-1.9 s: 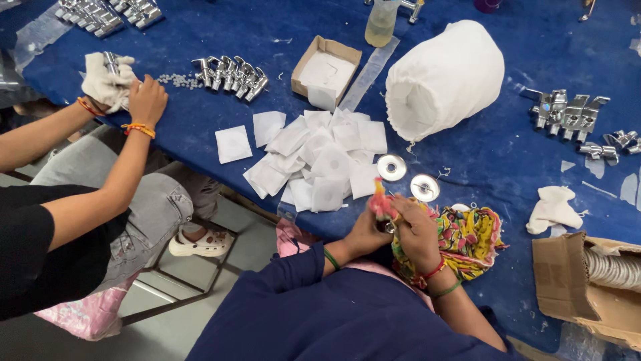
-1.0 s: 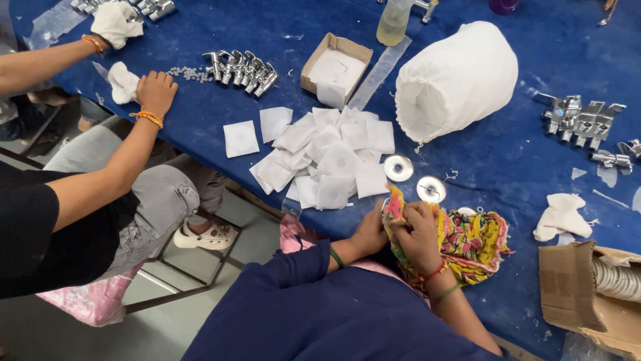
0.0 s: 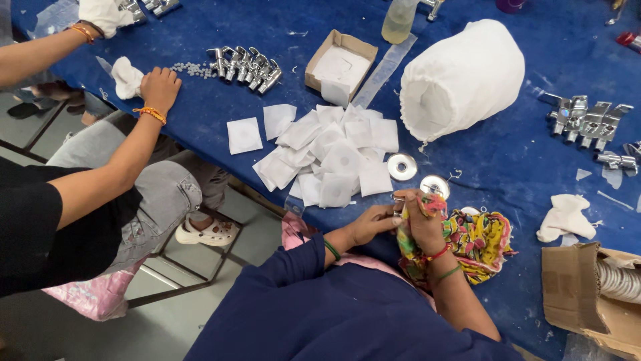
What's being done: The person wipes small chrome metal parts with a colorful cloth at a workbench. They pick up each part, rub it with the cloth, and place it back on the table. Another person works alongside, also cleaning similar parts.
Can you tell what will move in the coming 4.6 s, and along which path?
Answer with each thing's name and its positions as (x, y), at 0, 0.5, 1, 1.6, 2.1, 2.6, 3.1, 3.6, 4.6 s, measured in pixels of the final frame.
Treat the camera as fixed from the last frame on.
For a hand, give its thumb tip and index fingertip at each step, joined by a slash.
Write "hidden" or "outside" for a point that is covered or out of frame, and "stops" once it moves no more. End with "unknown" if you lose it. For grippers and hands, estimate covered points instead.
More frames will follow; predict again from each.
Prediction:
colorful patterned cloth: (468, 243) (465, 244) (472, 240) (455, 236) (456, 241) (456, 236) (456, 238) (456, 239) (460, 244)
chrome angle valve: (398, 209) (385, 205) (383, 216) (369, 201) (374, 198) (376, 200) (373, 205) (369, 200) (373, 207)
left hand: (396, 219)/(406, 218) (381, 200)/(403, 207) (380, 193)/(401, 204) (355, 178)/(392, 180) (363, 185)/(392, 187) (364, 181)/(393, 181) (374, 185)/(392, 185) (374, 191)/(390, 182) (371, 197)/(384, 184)
right hand: (407, 195)/(396, 197) (387, 202)/(386, 199) (417, 175)/(426, 185) (373, 217)/(364, 195) (374, 200)/(378, 190) (386, 218)/(378, 194) (383, 215)/(375, 198) (378, 217)/(384, 189) (376, 225)/(380, 203)

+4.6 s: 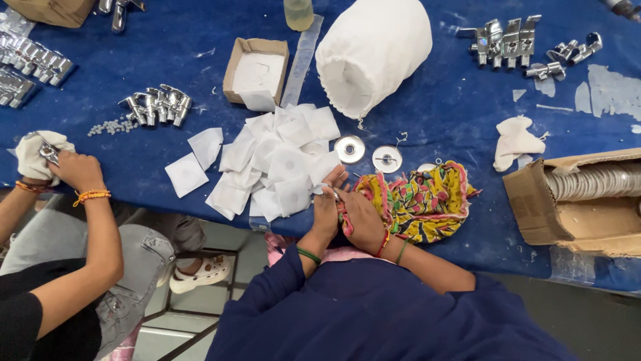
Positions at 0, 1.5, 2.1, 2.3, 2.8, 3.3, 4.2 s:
chrome angle valve: (333, 195) (332, 189) (346, 203) (368, 223) (336, 210) (353, 202) (343, 179)
left hand: (325, 188)/(337, 168) (351, 193)/(346, 191) (377, 233)/(377, 213) (376, 231)/(375, 215) (372, 231)/(373, 211) (369, 210)/(366, 205) (333, 176)/(346, 167)
right hand: (339, 213)/(335, 191) (359, 202)/(354, 191) (344, 203)/(334, 195) (351, 192)/(340, 184) (330, 217)/(319, 206) (350, 181)/(342, 177) (361, 171)/(350, 165)

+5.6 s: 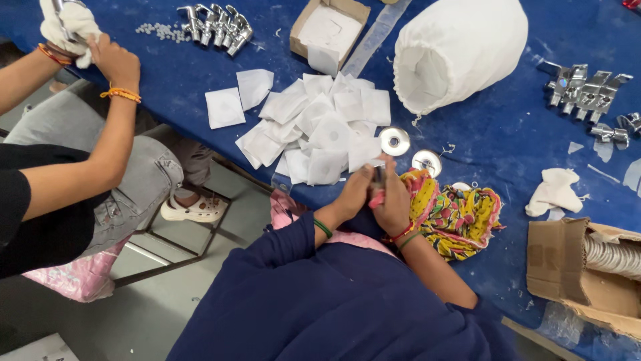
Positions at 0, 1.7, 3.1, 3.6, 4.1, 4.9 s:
colorful patterned cloth: (451, 216) (443, 234) (437, 216) stops
chrome angle valve: (379, 178) (199, 49) (268, 75) stops
chrome angle valve: hidden hidden hidden outside outside (541, 187)
left hand: (369, 168)/(386, 166) (230, 50)/(225, 45) (403, 225)/(406, 220) (389, 221)/(391, 216) (361, 230)/(364, 224) (399, 225)/(400, 221)
right hand: (374, 185)/(392, 157) (383, 193)/(378, 186) unknown

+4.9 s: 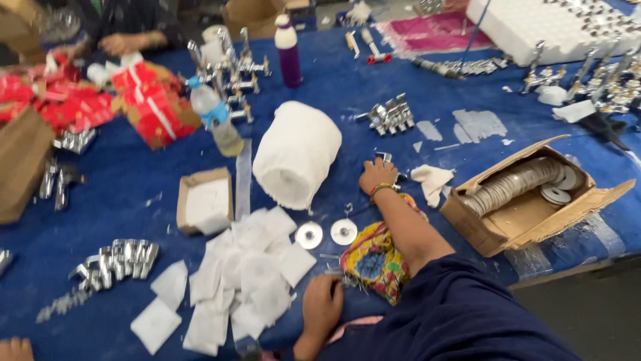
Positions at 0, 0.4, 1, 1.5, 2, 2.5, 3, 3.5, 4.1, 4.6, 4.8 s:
colorful patterned cloth: (377, 259) (377, 259) (377, 259) (377, 259) (392, 265) (375, 279) (367, 274) (369, 270) (367, 246) (351, 275) (380, 249)
chrome angle valve: (384, 158) (361, 180) (375, 166) (333, 276) (334, 293) hidden hidden hidden (327, 244) (315, 279) (316, 276)
chrome angle valve: (394, 187) (385, 189) (370, 193) stops
left hand: (339, 285)/(338, 281) (338, 291)/(338, 288) (342, 292)/(341, 288) (348, 295)/(339, 278) (354, 291)/(344, 289) (362, 301)/(356, 286) (367, 303)/(361, 284) (358, 301)/(357, 283) (320, 248)/(337, 233) (290, 262)/(304, 262) (285, 269)/(306, 257)
right hand: (367, 171)/(367, 166) (356, 182)/(355, 172) (369, 170)/(373, 160) (337, 285)/(338, 270) (397, 233)/(415, 208) (348, 306)/(349, 298) (329, 324)/(321, 312) (323, 300)/(318, 286) (327, 278)/(325, 278) (354, 246)/(358, 246) (402, 202)/(398, 208)

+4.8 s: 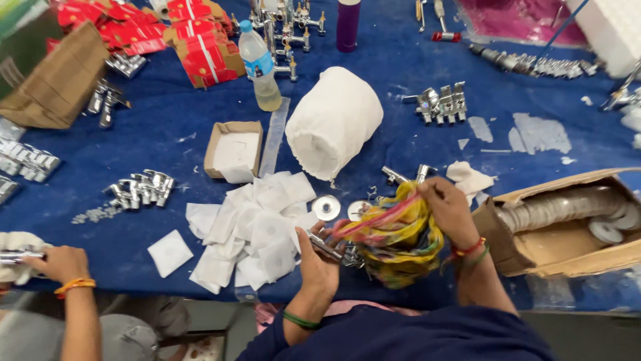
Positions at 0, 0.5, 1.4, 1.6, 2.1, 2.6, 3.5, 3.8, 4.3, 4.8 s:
colorful patterned cloth: (396, 236) (404, 244) (390, 257) (393, 257) (386, 264) (373, 268) (375, 261) (381, 260) (376, 258) (361, 256)
chrome angle valve: (325, 247) (330, 231) (335, 256) (328, 245) (328, 245) (337, 246) (339, 235) (337, 246) (330, 243) (330, 241)
left hand: (298, 234)/(320, 227) (326, 245)/(336, 225) (307, 242)/(337, 223) (308, 240)/(324, 222) (305, 238)/(332, 221) (306, 236)/(351, 235) (329, 234)/(348, 225) (313, 236)/(331, 215) (302, 231)/(342, 227) (314, 218)/(335, 230)
right hand: (427, 191)/(422, 196) (348, 245)/(345, 220) (344, 253)/(340, 254) (341, 259)/(340, 250) (346, 254)/(337, 245) (353, 249)/(342, 257) (348, 237)/(343, 235) (343, 255)/(343, 249) (342, 258)/(341, 249) (338, 258)/(332, 235)

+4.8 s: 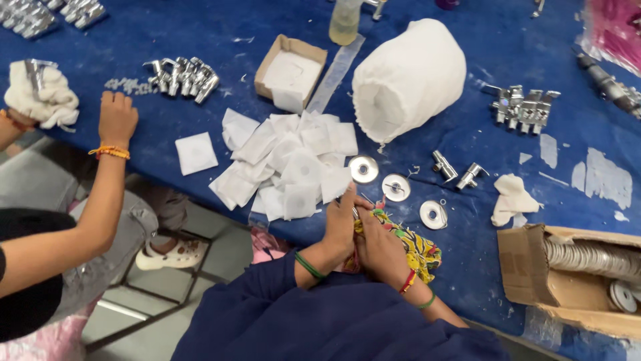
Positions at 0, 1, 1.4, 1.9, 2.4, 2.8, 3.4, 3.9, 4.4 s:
colorful patterned cloth: (406, 246) (371, 247) (375, 243) (374, 242) (418, 245) (424, 215) (421, 237) (418, 234) (407, 231)
chrome angle valve: (355, 214) (191, 140) (224, 83) (219, 98) stops
chrome angle valve: (444, 166) (444, 166) (444, 166) (444, 166) (444, 166) (412, 189) (352, 231) (348, 239) (363, 192)
left hand: (351, 185)/(364, 205) (194, 140)/(193, 130) (220, 90)/(220, 85) (221, 100)/(217, 92) (373, 218)/(376, 212) (380, 244)/(386, 238) (364, 215)/(380, 233) (362, 250)/(367, 239) (372, 221)/(385, 188)
right hand: (357, 233)/(360, 209) (379, 224)/(375, 213) (380, 222)/(377, 211) (378, 217)/(375, 207) (460, 223)/(458, 213) (439, 171)/(452, 155) (394, 242)/(379, 219) (420, 225)/(415, 213) (382, 205)/(391, 181)

